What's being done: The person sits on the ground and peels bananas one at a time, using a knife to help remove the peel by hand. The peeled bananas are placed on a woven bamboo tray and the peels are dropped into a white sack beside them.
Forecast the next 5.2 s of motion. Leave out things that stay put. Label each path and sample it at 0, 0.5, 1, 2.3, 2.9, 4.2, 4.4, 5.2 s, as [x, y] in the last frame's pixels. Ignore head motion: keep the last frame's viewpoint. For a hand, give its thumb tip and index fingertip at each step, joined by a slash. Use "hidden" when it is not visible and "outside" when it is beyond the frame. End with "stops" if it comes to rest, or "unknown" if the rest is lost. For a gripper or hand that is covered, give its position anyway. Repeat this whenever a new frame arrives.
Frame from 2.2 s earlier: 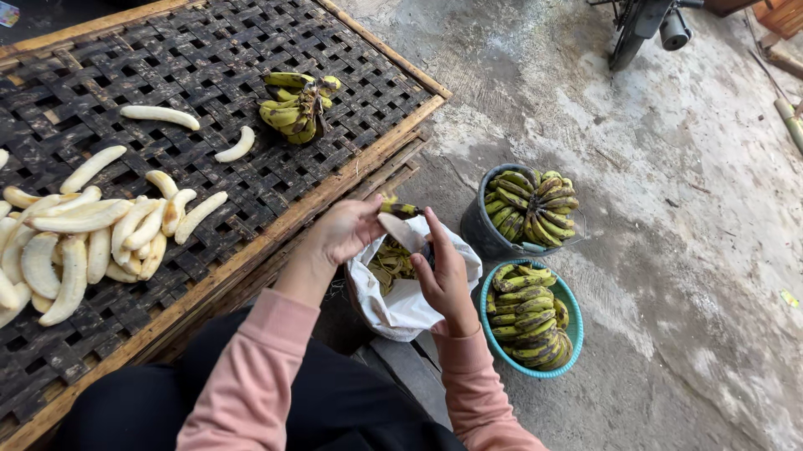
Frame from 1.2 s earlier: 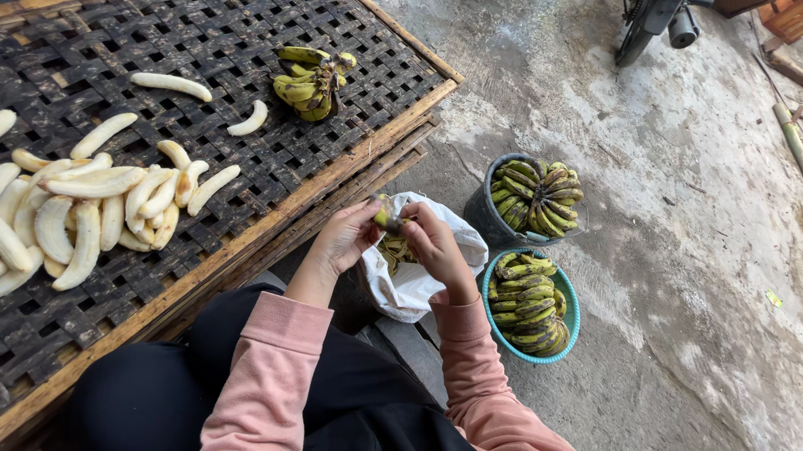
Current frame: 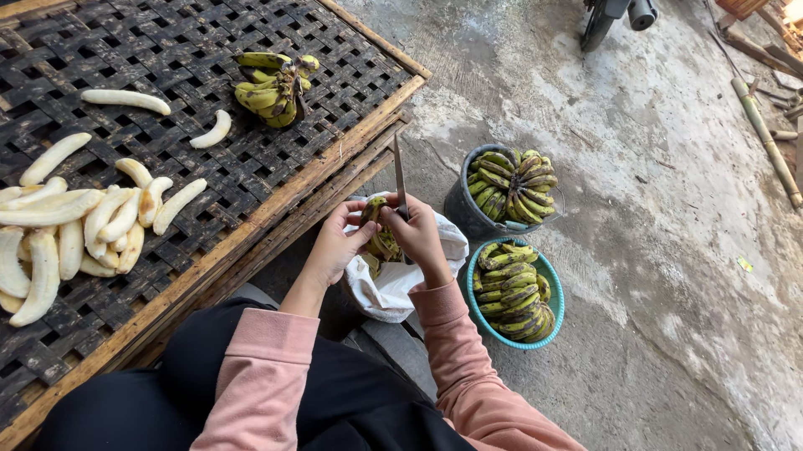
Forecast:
kitchen knife: [400, 182] [401, 183] [402, 186] [440, 214] [388, 219] [403, 182] [405, 179] [375, 182]
small banana: [373, 214] [369, 214] [376, 220] [328, 193] [354, 207] [353, 204] [354, 197] [365, 209]
left hand: [373, 224]/[369, 209] [367, 215]/[366, 203] [371, 217]/[372, 204] [309, 189]/[314, 181] [346, 201]/[342, 187] [353, 205]/[362, 186] [363, 210]/[367, 181] [372, 229]/[371, 188]
right hand: [384, 209]/[381, 203] [382, 208]/[376, 200] [385, 202]/[382, 200] [427, 205]/[422, 205] [376, 221]/[376, 214] [377, 193]/[375, 190] [378, 187]/[372, 190] [379, 205]/[378, 186]

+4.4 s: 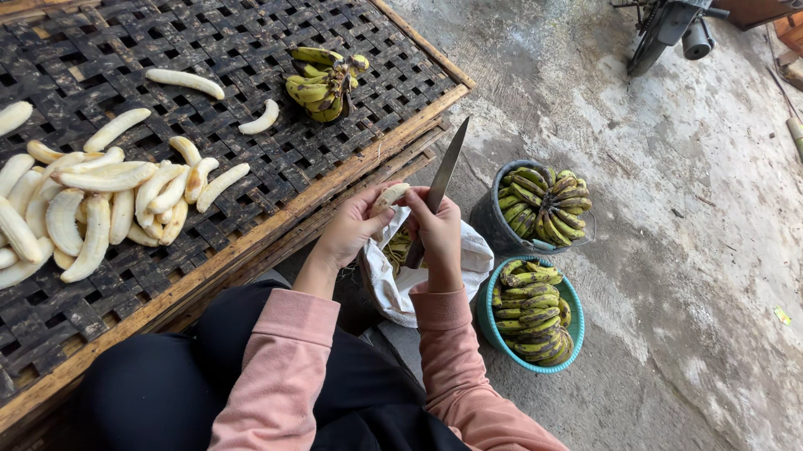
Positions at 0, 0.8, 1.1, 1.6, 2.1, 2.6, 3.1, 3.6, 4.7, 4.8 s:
kitchen knife: [439, 185] [409, 186] [429, 222] [418, 198] [455, 217] [423, 202] [306, 98] [393, 172] [413, 209] [414, 210]
small banana: [389, 198] [397, 211] [379, 197] [363, 186] [309, 176] [212, 134] stops
small banana: hidden hidden hidden hidden hidden hidden [325, 94] [364, 154] [396, 206] [397, 206]
left hand: [394, 211]/[401, 183] [399, 231]/[404, 191] [386, 203]/[382, 172] [343, 175]/[350, 156] [312, 173]/[285, 168] [287, 159]/[246, 157] [267, 165]/[252, 156] [373, 169]/[357, 153] [400, 218]/[406, 203] [399, 219]/[406, 202]
right hand: [411, 191]/[405, 193] [410, 208]/[411, 190] [414, 225]/[418, 220] [396, 219]/[403, 198] [427, 234]/[434, 230] [432, 220]/[436, 203] [325, 102]/[321, 87] [374, 194]/[374, 177] [420, 231]/[433, 202] [420, 231]/[433, 203]

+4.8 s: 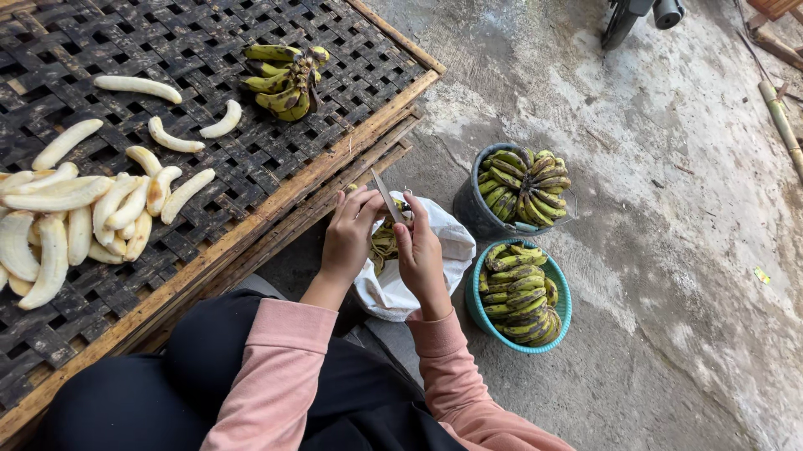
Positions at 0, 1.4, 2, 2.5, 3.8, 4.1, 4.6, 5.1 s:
kitchen knife: [390, 203] [434, 204] [444, 236] [413, 219] [425, 208] [437, 232] [417, 223] [478, 208]
small banana: [374, 200] [396, 223] [341, 191] [365, 213] [393, 219] [342, 201] [384, 223] [375, 213]
left hand: [377, 213]/[382, 195] [406, 234]/[399, 205] [344, 182]/[330, 167] [379, 209]/[374, 201] [401, 232]/[386, 213] [351, 195]/[347, 194] [374, 211]/[369, 206] [362, 201]/[378, 194]
right hand: [398, 224]/[409, 195] [407, 213]/[403, 207] [431, 234]/[438, 220] [397, 229]/[396, 223] [405, 226]/[410, 220] [426, 231]/[428, 225] [400, 234]/[397, 226] [452, 209]/[447, 208]

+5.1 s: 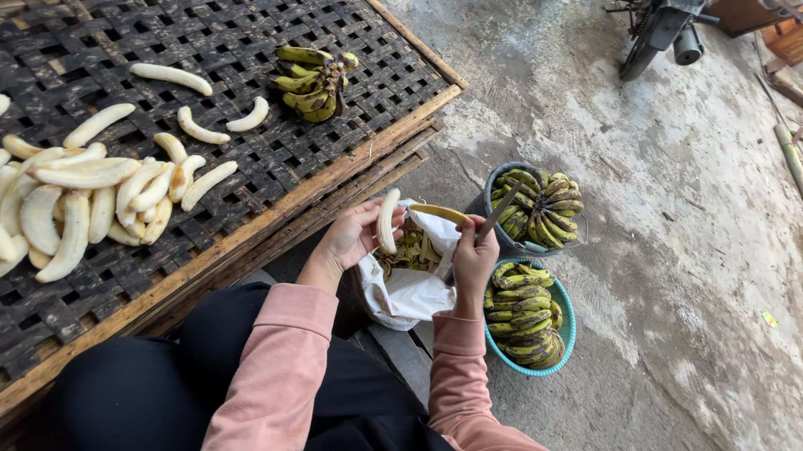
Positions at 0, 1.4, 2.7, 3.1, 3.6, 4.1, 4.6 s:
kitchen knife: [489, 223] [372, 151] [424, 221] [422, 263] [417, 211] [439, 248] [424, 218]
small banana: [388, 219] [159, 100] stops
small banana: hidden [326, 137] [390, 209] [373, 195] [377, 199] [368, 206] [393, 226]
left hand: [376, 207]/[392, 201] [347, 168]/[328, 144] [394, 222]/[408, 208] [375, 198]/[377, 180] [382, 206]/[379, 182] [371, 196]/[380, 188] [395, 226]/[397, 210]
right hand: [464, 222]/[459, 220] [349, 168]/[344, 161] [436, 221]/[417, 229] [431, 245]/[413, 264] [389, 233]/[392, 222] [427, 242]/[437, 224] [404, 210]/[406, 208]

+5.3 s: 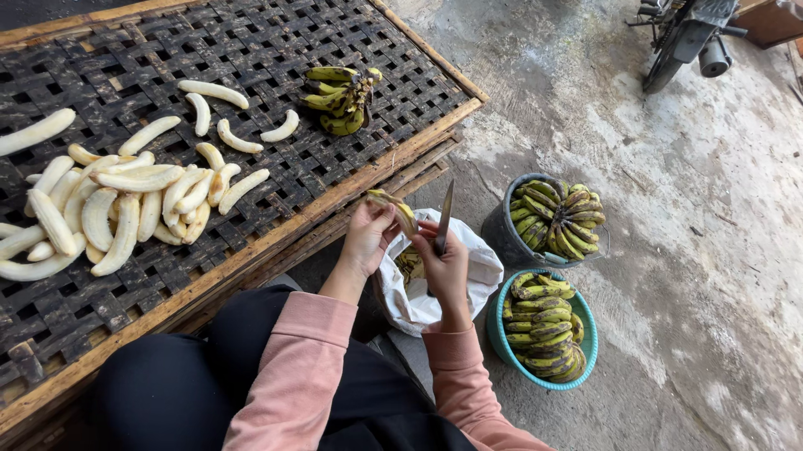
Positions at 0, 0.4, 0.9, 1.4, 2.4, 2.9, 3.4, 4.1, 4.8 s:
kitchen knife: [443, 228] [425, 235] [446, 216] [354, 133] [414, 224] [405, 201] [442, 246] [438, 223] [400, 235]
small banana: [395, 209] [394, 204] [227, 160] [204, 140] stops
small banana: hidden hidden hidden [359, 113] [392, 199] [396, 207] [405, 215] [376, 202] [385, 204]
left hand: [392, 203]/[390, 197] [389, 201]/[398, 191] [248, 171]/[203, 155] [288, 164]/[250, 134] [405, 214]/[401, 180] [394, 213]/[400, 197] [409, 212]/[413, 197] [380, 199]/[384, 198] [390, 198]/[394, 196]
right hand: [413, 237]/[419, 223] [410, 233]/[414, 220] [431, 215]/[445, 200] [363, 126]/[355, 116] [414, 220]/[399, 223] [410, 222]/[425, 202] [456, 226]/[438, 248] [441, 238]/[453, 229] [414, 258]/[426, 220]

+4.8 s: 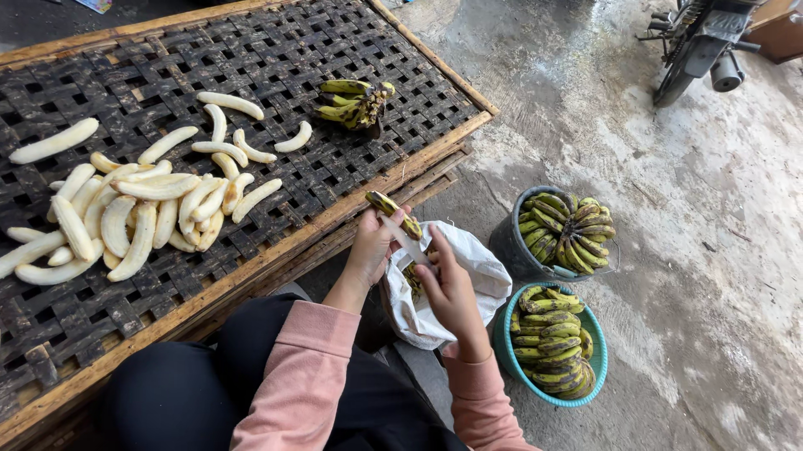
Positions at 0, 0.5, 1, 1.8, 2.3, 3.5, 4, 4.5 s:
kitchen knife: [409, 246] [429, 241] [466, 256] [429, 212] [444, 236] [453, 239] [481, 264] [465, 238]
small banana: [394, 214] [405, 231] [400, 221] [414, 234] [418, 235] [416, 242] [393, 225] [419, 253]
left hand: [399, 209]/[403, 206] [415, 228]/[420, 234] [400, 214]/[414, 203] [421, 230]/[420, 219] [423, 237]/[419, 224] [391, 220]/[414, 229] [398, 222]/[396, 210] [421, 243]/[424, 238]
right hand: [422, 269]/[435, 231] [441, 253]/[438, 226] [466, 252]/[467, 235] [430, 230]/[430, 226] [433, 231]/[433, 216] [434, 240]/[428, 245] [469, 252]/[468, 251] [437, 241]/[438, 241]

